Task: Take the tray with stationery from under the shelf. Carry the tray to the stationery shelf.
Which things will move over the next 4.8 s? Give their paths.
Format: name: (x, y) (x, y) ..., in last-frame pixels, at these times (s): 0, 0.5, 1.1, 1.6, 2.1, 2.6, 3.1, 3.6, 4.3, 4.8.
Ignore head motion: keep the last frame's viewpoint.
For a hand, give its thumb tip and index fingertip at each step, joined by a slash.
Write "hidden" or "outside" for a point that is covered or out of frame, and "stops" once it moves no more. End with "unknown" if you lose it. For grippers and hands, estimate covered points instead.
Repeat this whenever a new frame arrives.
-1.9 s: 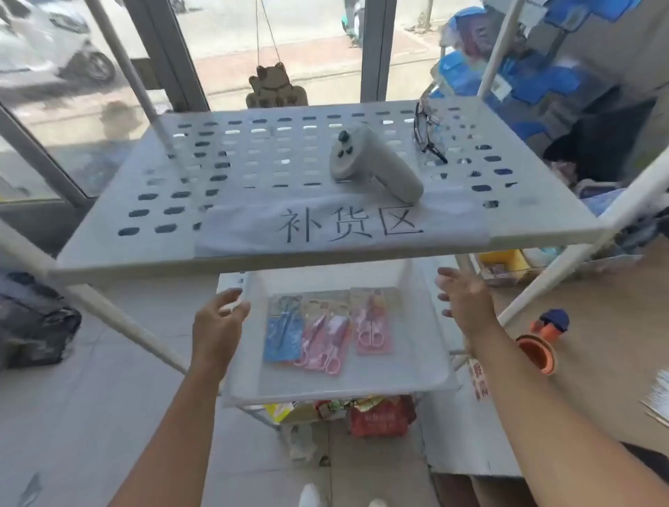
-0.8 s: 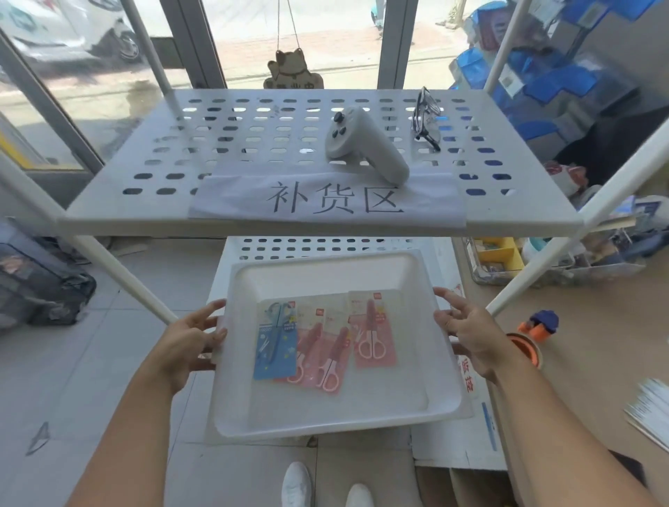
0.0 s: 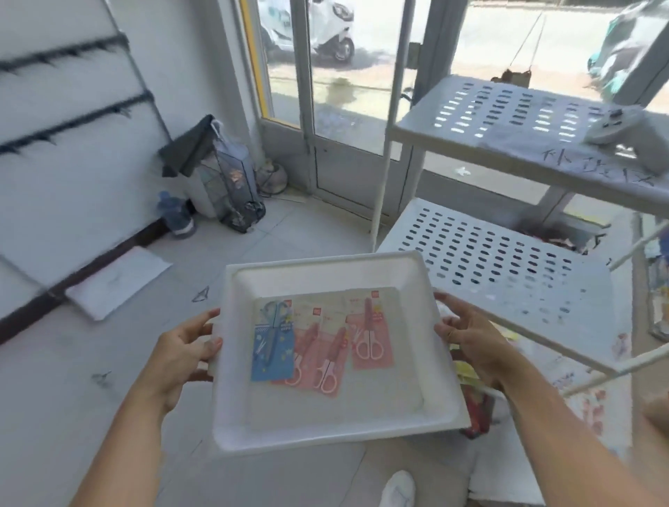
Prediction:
white plastic tray: (334, 351) (47, 486) outside outside outside outside outside outside outside outside
blue scissors pack: (273, 340) outside outside outside outside hidden outside outside outside outside
pink scissors pack with yellow label: (369, 328) (72, 438) outside outside outside outside outside outside outside outside
pink scissors pack: (303, 346) outside outside outside outside outside outside outside outside outside
pink scissors pack: (330, 355) (47, 495) outside outside outside outside outside outside outside outside
left hand: (221, 340)/(223, 310) outside outside outside unknown
right hand: (435, 327)/(428, 297) (172, 372)/(160, 344) outside outside outside outside outside outside outside outside

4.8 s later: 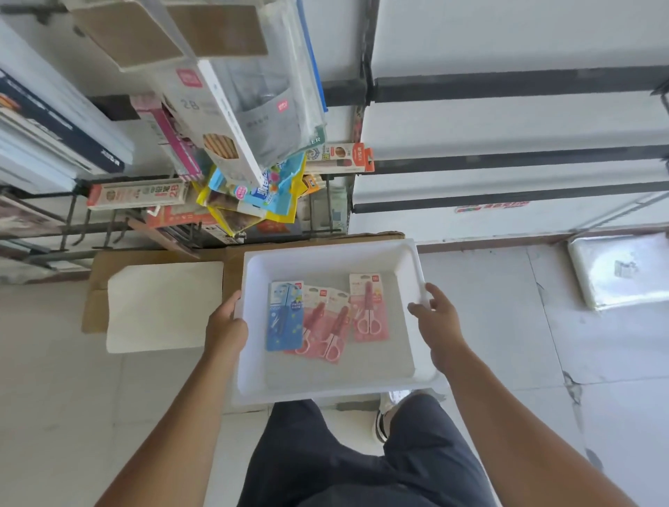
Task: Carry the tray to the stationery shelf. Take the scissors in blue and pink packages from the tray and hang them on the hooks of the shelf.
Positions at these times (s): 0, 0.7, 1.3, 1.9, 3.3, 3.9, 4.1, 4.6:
blue scissors pack: (285, 315) (284, 304) (303, 312) (305, 308) hidden hidden hidden hidden
left hand: (235, 328)/(237, 292) (305, 313)/(284, 294) (311, 315)/(287, 290) (299, 307)/(298, 295) unknown
right hand: (413, 307)/(426, 285) (364, 315)/(371, 295) (353, 319)/(385, 292) (368, 307)/(372, 291) unknown

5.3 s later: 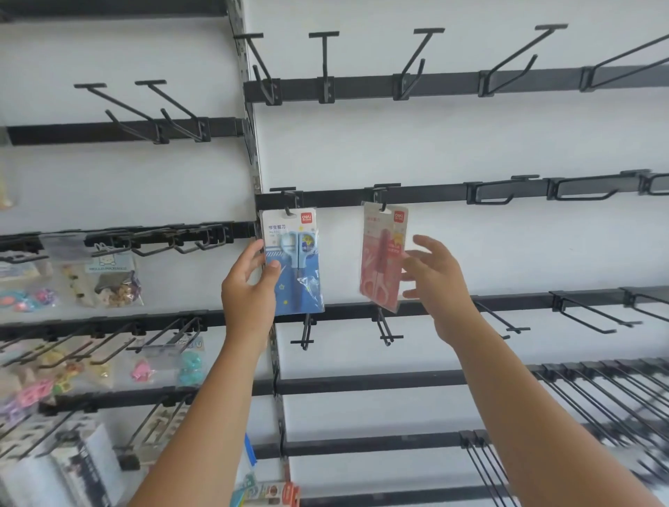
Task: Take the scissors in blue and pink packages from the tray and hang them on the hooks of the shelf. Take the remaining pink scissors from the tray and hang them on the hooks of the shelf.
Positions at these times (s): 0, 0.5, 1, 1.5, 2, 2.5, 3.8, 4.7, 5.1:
pink scissors pack: outside outside outside outside outside outside outside (224, 505) outside
pink scissors pack: outside outside outside outside outside outside outside (290, 503) outside
left hand: (275, 262)/(268, 240) (272, 325)/(267, 310) (236, 457)/(236, 442) outside/(199, 501) outside outside outside (227, 501)/(231, 485) (390, 490)/(394, 476)
right hand: (402, 253)/(410, 237) (383, 315)/(380, 292) (327, 435)/(323, 418) (257, 506)/(254, 498) outside outside outside (304, 493)/(301, 493) (532, 500)/(508, 489)

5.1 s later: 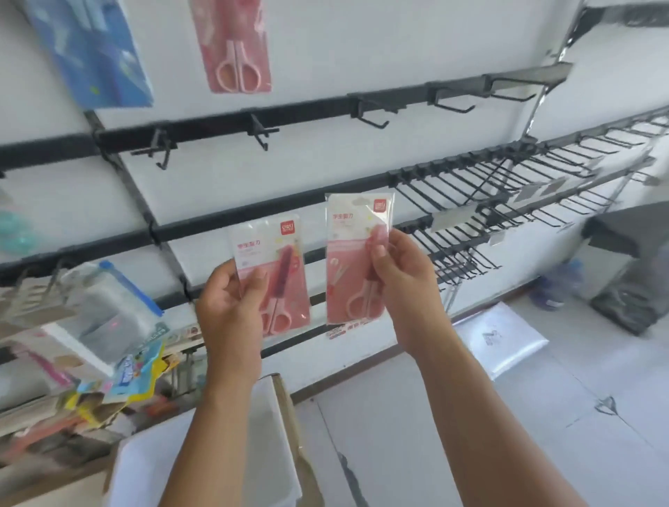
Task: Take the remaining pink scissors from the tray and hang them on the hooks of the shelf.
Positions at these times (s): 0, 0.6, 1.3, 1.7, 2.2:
pink scissors pack: (272, 274) (364, 130) outside outside outside
pink scissors pack: (358, 257) (440, 126) (446, 20) (453, 17) outside
left hand: (262, 272)/(262, 258) (337, 124)/(312, 107) outside outside outside
right hand: (377, 240)/(362, 241) (462, 103)/(453, 99) outside outside outside

